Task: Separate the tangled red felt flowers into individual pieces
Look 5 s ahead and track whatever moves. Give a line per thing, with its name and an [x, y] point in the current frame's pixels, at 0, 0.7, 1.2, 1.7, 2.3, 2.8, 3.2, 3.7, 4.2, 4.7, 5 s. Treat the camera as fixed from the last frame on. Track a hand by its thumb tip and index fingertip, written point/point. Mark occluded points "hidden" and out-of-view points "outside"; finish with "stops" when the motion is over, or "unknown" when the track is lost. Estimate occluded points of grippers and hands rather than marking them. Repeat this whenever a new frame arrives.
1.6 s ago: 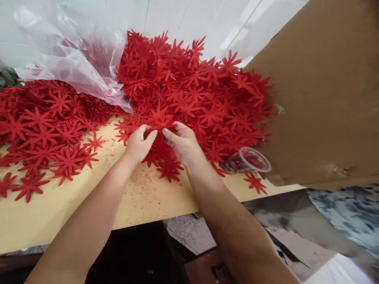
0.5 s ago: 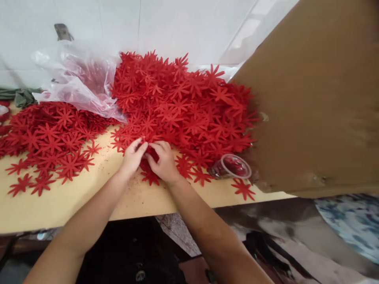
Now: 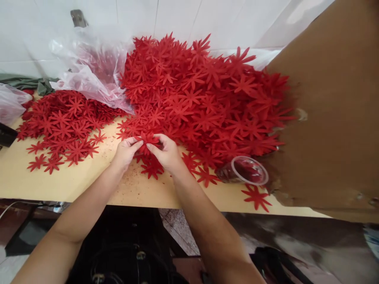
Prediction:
stack of red felt flowers: [146, 140] [135, 142] [140, 138] [141, 135] [137, 138] [135, 139] [135, 141] [138, 147] [139, 151] [139, 144] [140, 140]
left hand: [146, 142]/[145, 141] [134, 145]/[132, 142] [134, 136]/[135, 135] [135, 133]/[134, 134] [133, 134]/[130, 136] [129, 135]/[126, 136] [133, 138]/[131, 135] [143, 141]/[139, 140] [143, 141]/[139, 142] [140, 137]/[138, 135] [139, 135]/[138, 135]
right hand: [145, 144]/[148, 137] [135, 140]/[136, 144] [148, 126]/[151, 129] [145, 124]/[146, 130] [147, 120]/[147, 129] [144, 126]/[150, 133] [140, 127]/[154, 139] [141, 130]/[150, 142] [148, 126]/[156, 140] [144, 130]/[146, 126] [142, 139]/[144, 141]

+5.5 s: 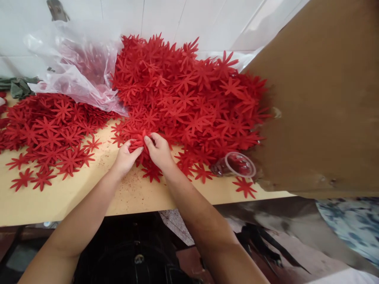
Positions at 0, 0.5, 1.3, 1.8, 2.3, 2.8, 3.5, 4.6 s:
stack of red felt flowers: [140, 141] [139, 151] [136, 145] [139, 148] [132, 148] [134, 142] [136, 142] [132, 144]
left hand: [145, 147]/[141, 141] [143, 144]/[139, 141] [139, 141]/[136, 137] [142, 143]/[137, 143] [135, 140]/[132, 142] [130, 136]/[131, 130] [136, 141]/[132, 131] [131, 137]/[130, 139]
right hand: [145, 137]/[146, 142] [155, 119]/[158, 129] [142, 129]/[141, 118] [144, 126]/[147, 137] [148, 121]/[148, 137] [133, 139]/[139, 131] [149, 123]/[149, 129] [134, 138]/[137, 135]

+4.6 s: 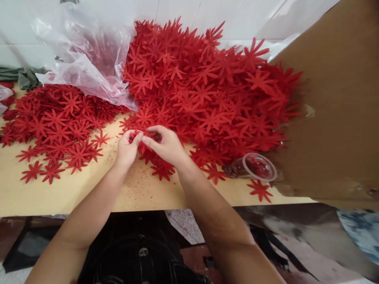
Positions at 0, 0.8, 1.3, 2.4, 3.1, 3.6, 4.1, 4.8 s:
stack of red felt flowers: [142, 140] [144, 134] [142, 138] [137, 134] [144, 136] [142, 135] hidden hidden
right hand: [145, 133]/[147, 131] [156, 122]/[163, 114] [163, 118]/[165, 129] [160, 121]/[162, 113] [159, 121]/[158, 123] [160, 125]/[168, 128] [166, 113]/[172, 109] [162, 170]/[165, 160]

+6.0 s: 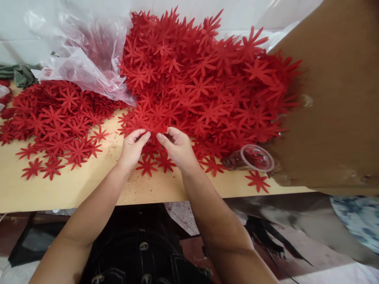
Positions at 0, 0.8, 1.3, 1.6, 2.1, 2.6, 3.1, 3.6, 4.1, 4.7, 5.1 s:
stack of red felt flowers: [154, 128] [149, 128] [154, 129] [149, 137] [149, 131] [145, 129] [141, 124] [145, 128] [144, 128] [143, 127] [141, 125]
left hand: [150, 133]/[151, 133] [150, 133]/[146, 142] [153, 138]/[154, 130] [143, 130]/[143, 133] [141, 132]/[140, 126] [144, 129]/[141, 130] [136, 126]/[136, 130] [143, 130]/[139, 132] [146, 132]/[143, 132] [142, 128]/[138, 130] [139, 126]/[135, 129]
right hand: [155, 135]/[158, 138] [150, 133]/[158, 131] [155, 126]/[162, 129] [152, 131]/[156, 128] [156, 126]/[161, 125] [146, 131]/[151, 124] [166, 116]/[169, 120] [159, 120]/[159, 121] [151, 124]/[151, 127] [164, 115]/[170, 114] [167, 111]/[171, 115]

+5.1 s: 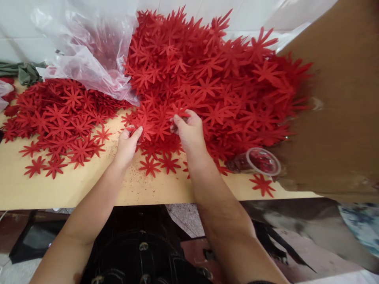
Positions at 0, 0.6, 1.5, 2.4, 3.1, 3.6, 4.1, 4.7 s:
stack of red felt flowers: [169, 163] [169, 163] [169, 163] [169, 163] [179, 143] [176, 128] [185, 120] [194, 111]
right hand: [173, 111]/[177, 115] [188, 100]/[174, 115] [171, 122]/[172, 122] [164, 163]/[167, 155] [179, 136]/[180, 142] [174, 128]/[180, 128] unknown

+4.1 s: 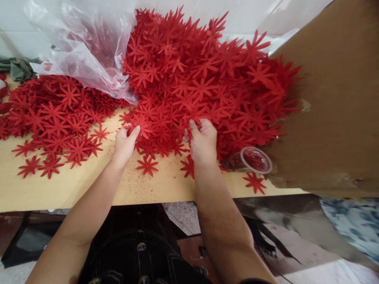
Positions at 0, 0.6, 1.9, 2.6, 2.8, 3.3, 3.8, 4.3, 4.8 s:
stack of red felt flowers: [183, 120] [192, 110] [186, 113] [182, 120] [187, 110] [187, 110] [185, 113] [185, 113] [186, 109]

